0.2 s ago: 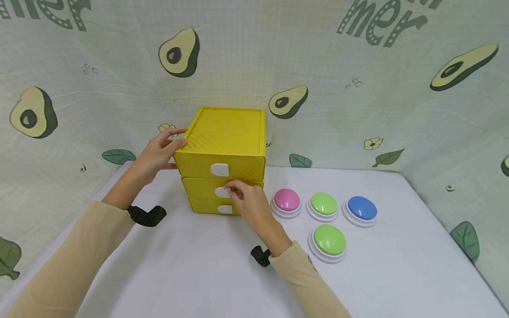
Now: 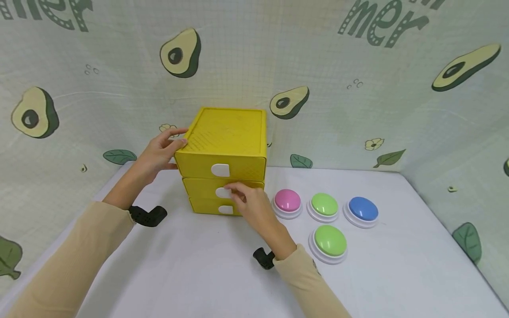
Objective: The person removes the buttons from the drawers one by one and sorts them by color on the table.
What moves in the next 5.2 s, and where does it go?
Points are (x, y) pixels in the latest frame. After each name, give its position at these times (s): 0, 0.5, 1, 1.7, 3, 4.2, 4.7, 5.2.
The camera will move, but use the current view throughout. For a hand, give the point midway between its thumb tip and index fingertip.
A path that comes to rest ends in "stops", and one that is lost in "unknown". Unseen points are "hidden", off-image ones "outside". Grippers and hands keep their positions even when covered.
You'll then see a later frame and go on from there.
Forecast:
yellow drawer with white handle: (221, 167) (221, 167) (222, 167) (220, 170) (216, 180) (213, 192) (212, 195) (211, 196)
right hand: (227, 194) (228, 176) (226, 170) (225, 175) (222, 196) (218, 215) (217, 222) (215, 224)

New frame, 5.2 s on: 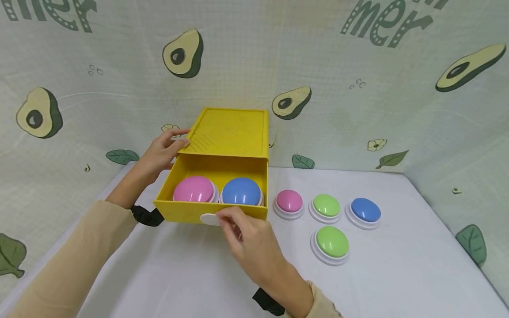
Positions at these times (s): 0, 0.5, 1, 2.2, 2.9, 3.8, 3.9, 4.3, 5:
blue button with white base: (242, 193) (242, 193) (242, 193) (241, 192) (239, 183) (295, 182) (305, 186) (338, 207) (376, 238)
right hand: (218, 224) (227, 216) (244, 184) (235, 201) (232, 185) (297, 186) (307, 191) (340, 212) (378, 243)

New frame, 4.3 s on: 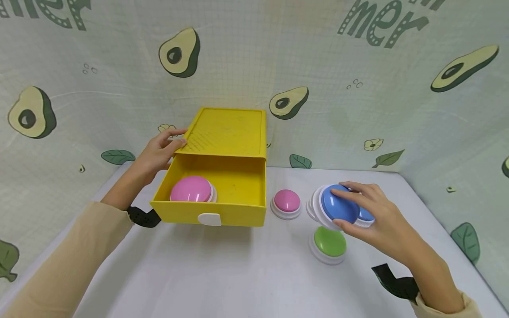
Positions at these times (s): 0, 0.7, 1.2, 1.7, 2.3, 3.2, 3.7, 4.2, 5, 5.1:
blue button with white base: (336, 207) (374, 237) (373, 245) (373, 247) (374, 247) (378, 250) stops
right hand: (338, 212) (375, 241) (372, 249) (372, 250) (371, 251) (373, 242) (349, 230) (301, 213) (231, 195) (223, 192)

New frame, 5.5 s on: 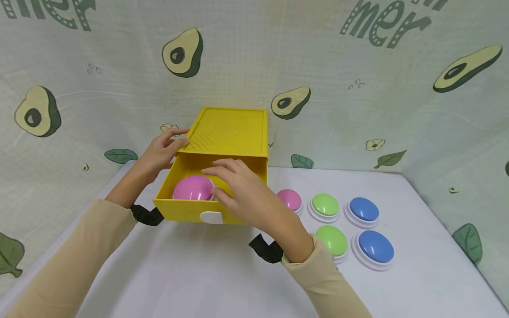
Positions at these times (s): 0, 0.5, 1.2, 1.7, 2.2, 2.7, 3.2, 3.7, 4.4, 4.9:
pink button with white base: (195, 190) (195, 190) (195, 190) (194, 190) (195, 190) (193, 190) (193, 188) (197, 186) (203, 181) (218, 173)
right hand: (206, 184) (191, 188) (189, 197) (189, 198) (188, 196) (188, 193) (188, 191) (191, 190) (196, 182) (216, 172)

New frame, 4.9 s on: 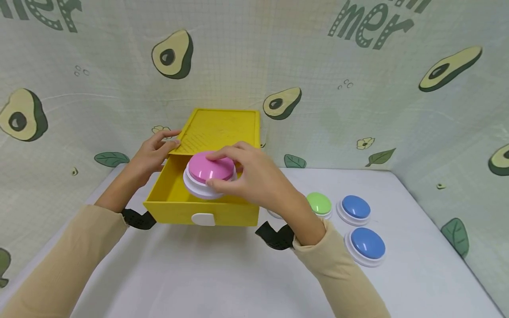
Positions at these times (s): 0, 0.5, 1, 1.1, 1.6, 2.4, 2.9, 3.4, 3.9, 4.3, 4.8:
pink button with white base: (210, 174) (245, 173) (281, 182) (286, 184) (289, 210) (282, 228) (282, 232) stops
right hand: (207, 173) (249, 173) (288, 185) (293, 188) (294, 214) (284, 233) (284, 236) (284, 237) (283, 238) (285, 237) (284, 232)

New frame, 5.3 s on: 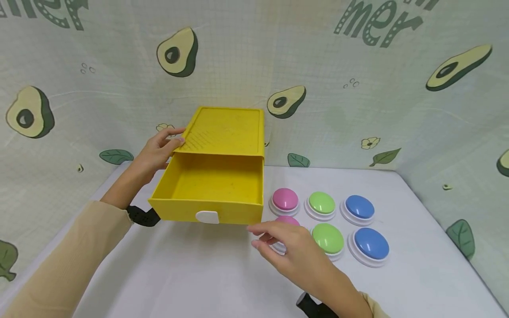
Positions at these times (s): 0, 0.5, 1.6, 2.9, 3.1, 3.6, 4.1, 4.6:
yellow drawer with white handle: (210, 191) (210, 191) (208, 188) (210, 186) (210, 186) (212, 182) (214, 178) (216, 173)
right hand: (251, 241) (214, 231) (209, 218) (213, 210) (214, 208) (216, 200) (218, 190) (221, 179)

